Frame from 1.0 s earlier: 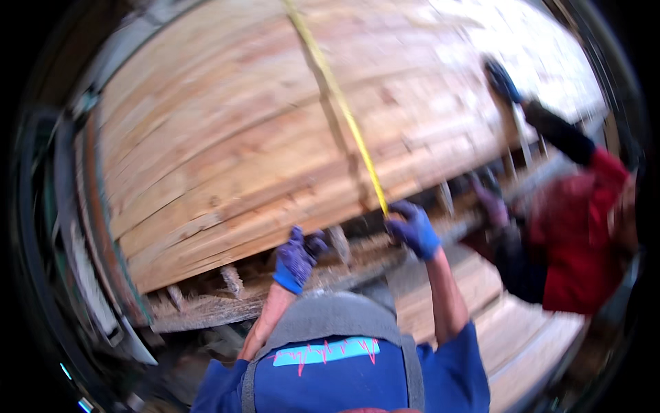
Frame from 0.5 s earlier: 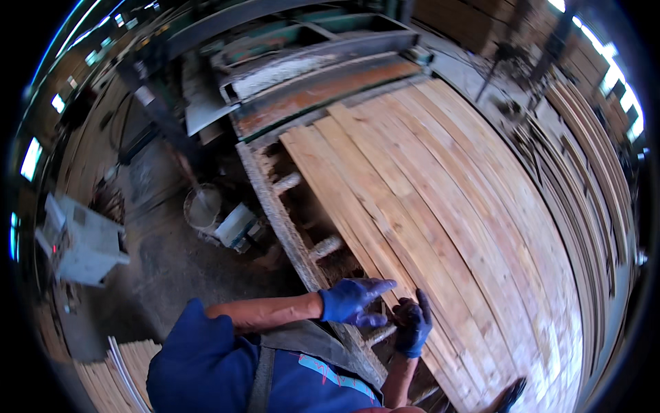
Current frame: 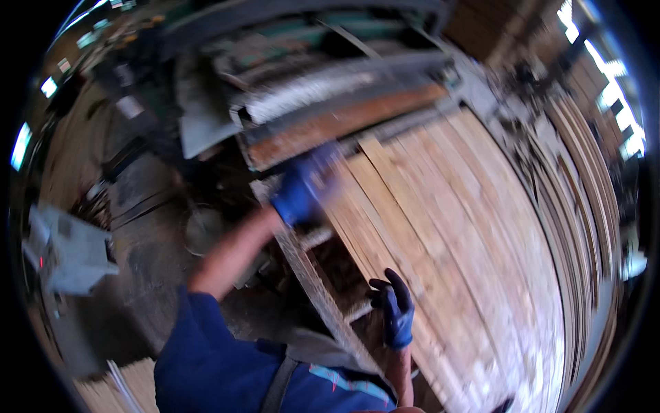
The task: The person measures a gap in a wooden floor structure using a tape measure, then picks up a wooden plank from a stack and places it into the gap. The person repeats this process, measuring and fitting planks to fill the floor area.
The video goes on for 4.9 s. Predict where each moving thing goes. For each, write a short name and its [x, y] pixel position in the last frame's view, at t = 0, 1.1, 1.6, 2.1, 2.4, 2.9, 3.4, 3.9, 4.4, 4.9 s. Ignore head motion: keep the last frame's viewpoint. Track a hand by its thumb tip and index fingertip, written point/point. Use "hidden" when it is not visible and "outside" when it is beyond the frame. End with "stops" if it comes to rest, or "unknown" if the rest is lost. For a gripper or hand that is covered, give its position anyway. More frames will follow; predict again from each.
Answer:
pair of narrow wooden strips: [392, 299] [428, 361] [412, 361] [397, 347] [409, 354] [408, 335] [399, 355] [415, 364] [418, 378] [429, 385]
narrow wooden strip: [437, 354] [437, 354] [437, 354] [437, 354] [437, 354] [437, 354] [406, 336] [412, 356] [417, 371] [433, 380]
narrow wooden strip: [444, 349] [444, 349] [444, 349] [444, 349] [444, 349] [444, 349] [444, 349] [444, 338] [441, 368] [438, 377]
left hand: [350, 188]/[349, 162] [350, 234]/[350, 236] [344, 246]/[345, 246] [332, 245]/[334, 239] [355, 234]/[345, 237] [364, 231]/[360, 230] [345, 244]/[344, 240] [352, 234]/[353, 243] [343, 228]/[347, 232] [340, 221]/[345, 228]
right hand: [388, 289]/[389, 273] [433, 380]/[451, 373] [429, 380]/[435, 376] [422, 378]/[429, 373] [418, 380]/[431, 373] [450, 364]/[458, 358] [431, 368]/[436, 362] [446, 358]/[457, 349] [439, 361]/[439, 362] [415, 375]/[439, 358]

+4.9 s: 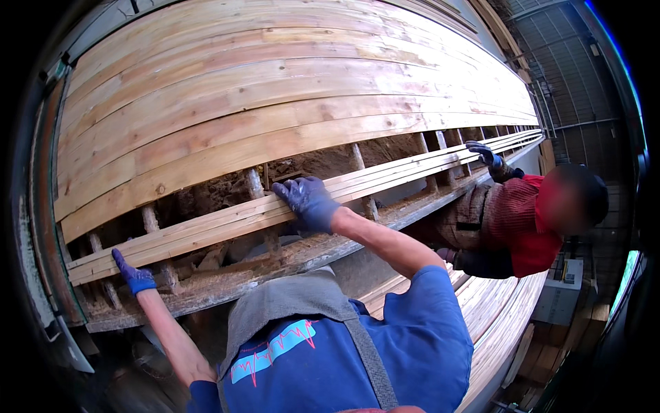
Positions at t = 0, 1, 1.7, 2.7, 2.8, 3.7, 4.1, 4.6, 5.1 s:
pair of narrow wooden strips: [315, 206] [333, 201] stops
narrow wooden strip: [312, 197] [331, 190] stops
narrow wooden strip: [310, 190] [330, 183] stops
wide wooden plank: [304, 139] [313, 134] [332, 144] [347, 154] [323, 150] [201, 149] [231, 184] [290, 141] [328, 154]
wide wooden plank: [299, 115] [299, 115] [299, 115] [299, 115] [299, 115] [299, 115] [229, 163] [292, 135] [323, 146]
left hand: [114, 251]/[127, 240] [116, 267]/[138, 258] [81, 239]/[90, 217] [91, 244]/[103, 226] [88, 241]/[100, 224] [106, 186]/[119, 179] [94, 246]/[101, 223] [91, 217]/[93, 210] [173, 209]/[165, 179]
right hand: [288, 222]/[277, 186] [381, 123]/[378, 126] [399, 141]/[387, 132] [412, 140]/[400, 139] [397, 137]/[386, 140] [281, 136]/[278, 124] [281, 145]/[272, 105] [269, 147]/[273, 136] [273, 171]/[276, 161]

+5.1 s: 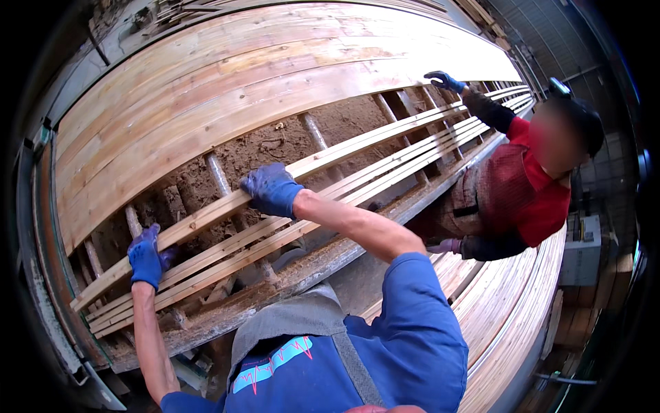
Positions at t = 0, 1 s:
wide wooden plank: [299, 174] [314, 146]
wide wooden plank: [295, 166] [312, 137]
left hand: [169, 252]/[156, 227] [169, 222]/[159, 203]
right hand: [251, 201]/[252, 191] [259, 172]/[256, 157]

